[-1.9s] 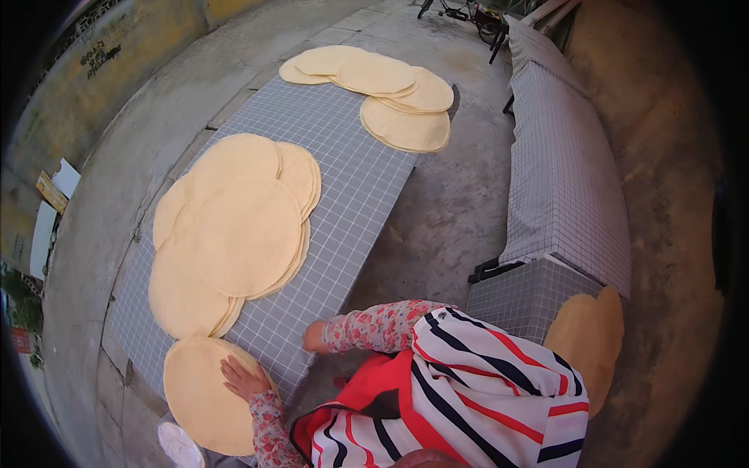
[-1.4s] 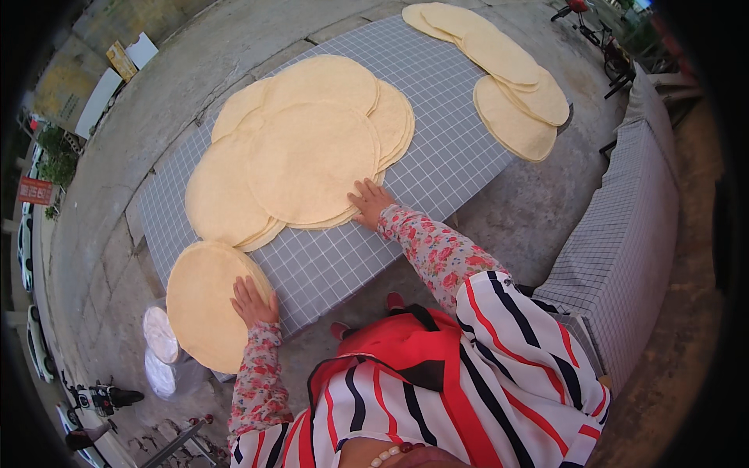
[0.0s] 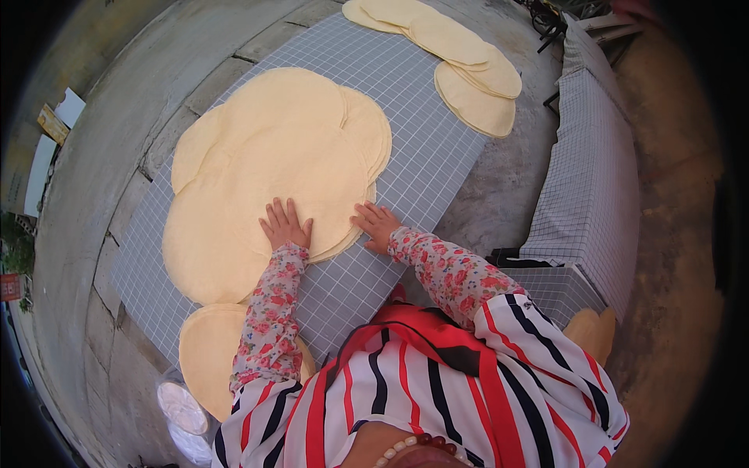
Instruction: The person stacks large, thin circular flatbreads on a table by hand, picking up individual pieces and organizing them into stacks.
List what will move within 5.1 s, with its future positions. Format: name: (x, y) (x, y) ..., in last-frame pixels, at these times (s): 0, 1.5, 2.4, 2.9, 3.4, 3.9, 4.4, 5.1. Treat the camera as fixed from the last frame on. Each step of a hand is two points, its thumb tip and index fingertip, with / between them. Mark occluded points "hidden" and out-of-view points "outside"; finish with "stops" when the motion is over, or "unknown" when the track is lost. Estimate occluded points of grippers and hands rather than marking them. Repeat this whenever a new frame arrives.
stack of thin round flatbreads: (585, 333) (598, 355) (630, 349) (606, 345) (645, 350) (620, 334) (613, 338) (596, 393)
left hand: (307, 219)/(288, 199) (543, 258)/(544, 256) (563, 318)/(559, 318) (563, 321)/(559, 321) (573, 303)/(569, 300) (577, 313)/(575, 314) (572, 320)/(568, 320) (587, 324)/(585, 323)
right hand: (370, 242)/(353, 218) (546, 333)/(555, 336) (590, 365)/(592, 364) (565, 330)/(567, 331) (605, 368)/(607, 368) (580, 322)/(580, 324) (577, 357)/(576, 356) (598, 425)/(596, 426)

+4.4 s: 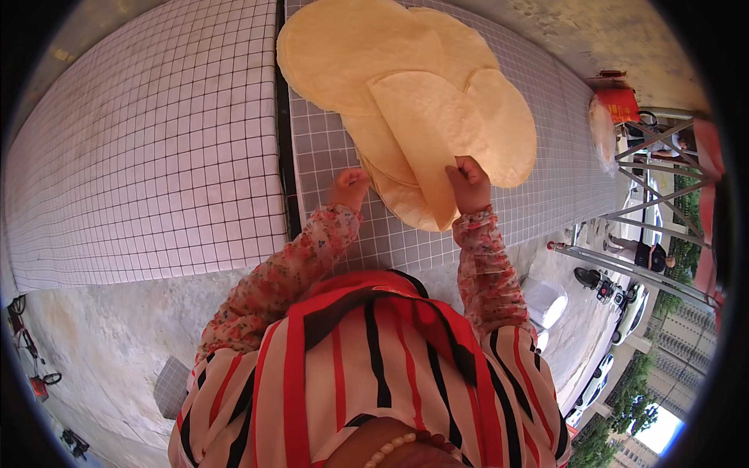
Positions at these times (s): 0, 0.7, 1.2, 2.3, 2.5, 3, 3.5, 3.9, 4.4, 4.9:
stack of thin round flatbreads: (428, 138) (513, 70) (359, 19) (350, 40) (346, 39) (331, 17) (340, 41) (340, 40) (343, 15) (342, 27)
left hand: (366, 176)/(365, 175) (336, 94)/(335, 100) (333, 98)/(327, 93) (332, 93)/(333, 92) (331, 95)/(333, 93) (327, 98)/(332, 95) (329, 98)/(333, 96) (330, 99)/(335, 95) (327, 96)/(334, 96) (323, 98)/(327, 98)
right hand: (451, 167)/(448, 165) (566, 43)/(566, 46) (371, 62)/(365, 55) (346, 95)/(344, 86) (340, 99)/(339, 89) (350, 59)/(344, 52) (346, 107)/(343, 100) (353, 84)/(356, 82) (370, 66)/(363, 59) (379, 34)/(382, 33)

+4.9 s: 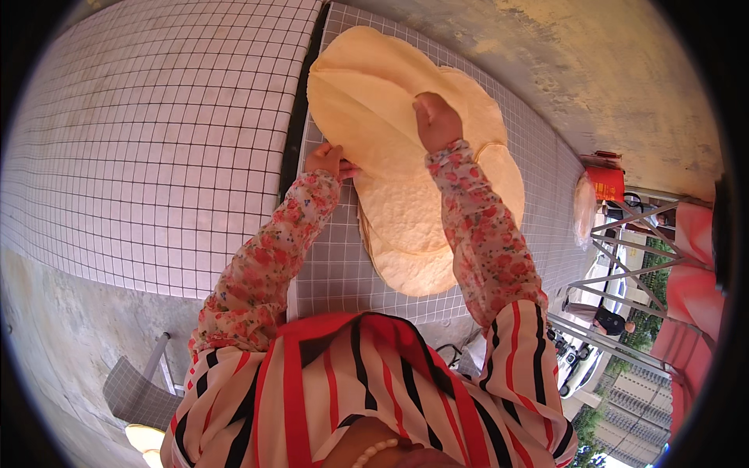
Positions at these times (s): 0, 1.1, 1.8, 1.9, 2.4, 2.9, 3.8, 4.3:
stack of thin round flatbreads: (386, 82) (385, 96) (388, 72) (384, 88) (474, 239) (516, 201) (489, 194) (497, 200)
left hand: (341, 146)/(344, 145) (346, 148)/(350, 147) (357, 132)/(366, 132) (358, 129)/(370, 132) (421, 170)/(424, 169) (430, 192)/(429, 189) (442, 208)/(436, 206) (455, 208)/(453, 206)
right hand: (420, 103)/(422, 102) (370, 166)/(370, 158) (418, 126)/(412, 114) (441, 145)/(432, 129) (526, 274)/(525, 267) (508, 237)/(507, 228) (486, 246)/(483, 239) (485, 251)/(485, 241)

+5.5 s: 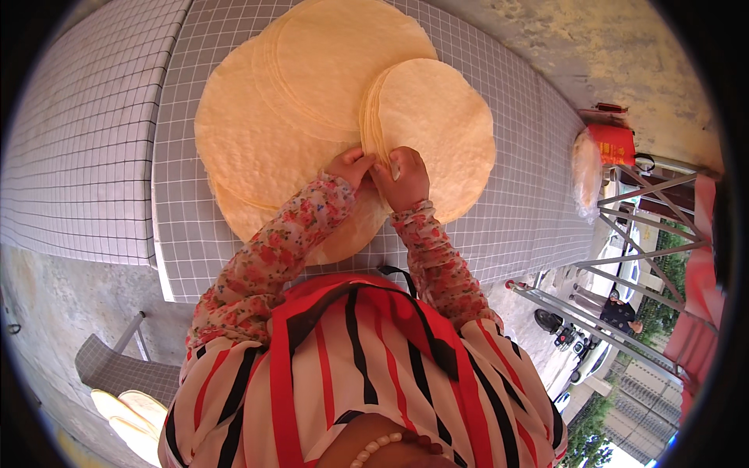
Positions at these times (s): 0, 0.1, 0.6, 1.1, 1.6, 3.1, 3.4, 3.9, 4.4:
right hand: (386, 163)/(395, 162) (387, 161)/(395, 160) (380, 155)/(385, 155) (378, 155)/(383, 148) (391, 161)/(395, 155) (387, 177)/(390, 172) (392, 167)/(396, 162) stops

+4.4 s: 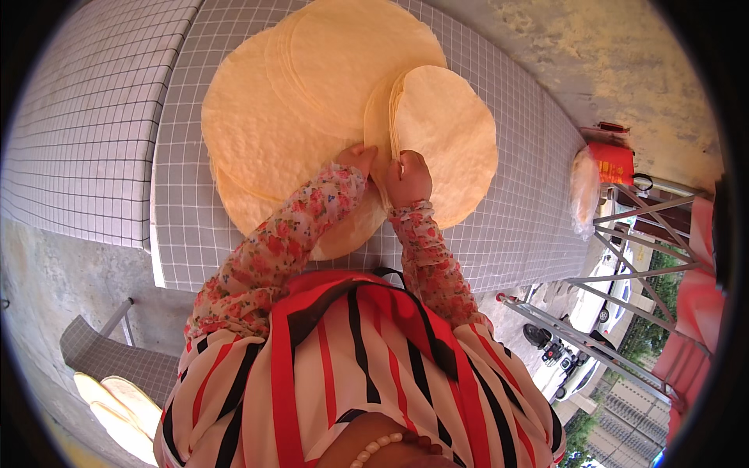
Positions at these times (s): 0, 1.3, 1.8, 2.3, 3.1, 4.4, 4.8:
stack of thin round flatbreads: (438, 143) (427, 146) (419, 171) (419, 173) stops
left hand: (374, 148)/(377, 152) (380, 150)/(377, 152) (357, 161)/(361, 158) (370, 131)/(361, 116) (379, 114)/(373, 113) (377, 121)/(370, 113) (377, 125)/(370, 118)
right hand: (396, 163)/(400, 161) (446, 225)/(432, 213) (449, 225)/(453, 216) (457, 225)/(458, 217) (460, 235)/(465, 233) (457, 230)/(457, 233) (459, 221)/(454, 216)

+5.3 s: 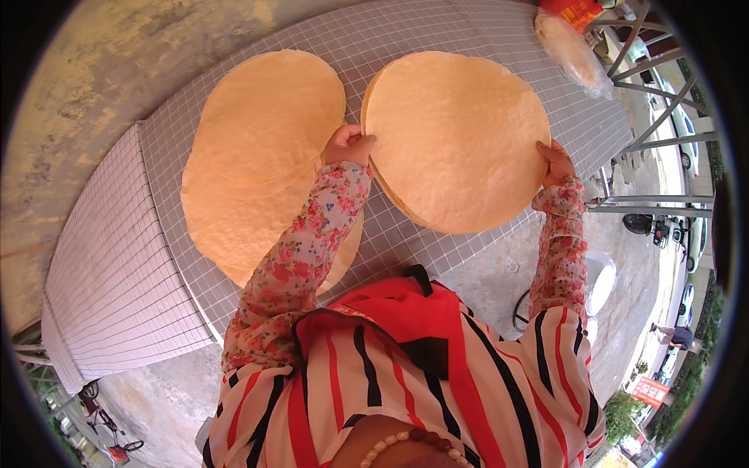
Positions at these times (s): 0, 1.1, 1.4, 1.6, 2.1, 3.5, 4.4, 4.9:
stack of thin round flatbreads: (456, 140) (464, 168) stops
stack of thin round flatbreads: (272, 115) (272, 115) (272, 115) (269, 120) (271, 117) (274, 163) stops
left hand: (374, 138)/(370, 133) (268, 191)/(271, 191) (259, 186)/(267, 189) (268, 182)/(274, 188) (253, 167)/(265, 165) (255, 226)/(258, 214) (260, 228)/(266, 222) (258, 230)/(264, 226)
right hand: (537, 144)/(531, 136) (398, 151)/(395, 139) (317, 185)/(316, 182) (307, 174)/(308, 177) (315, 150)/(317, 161) (274, 217)/(270, 197) (251, 225)/(251, 224) (258, 233)/(252, 221)

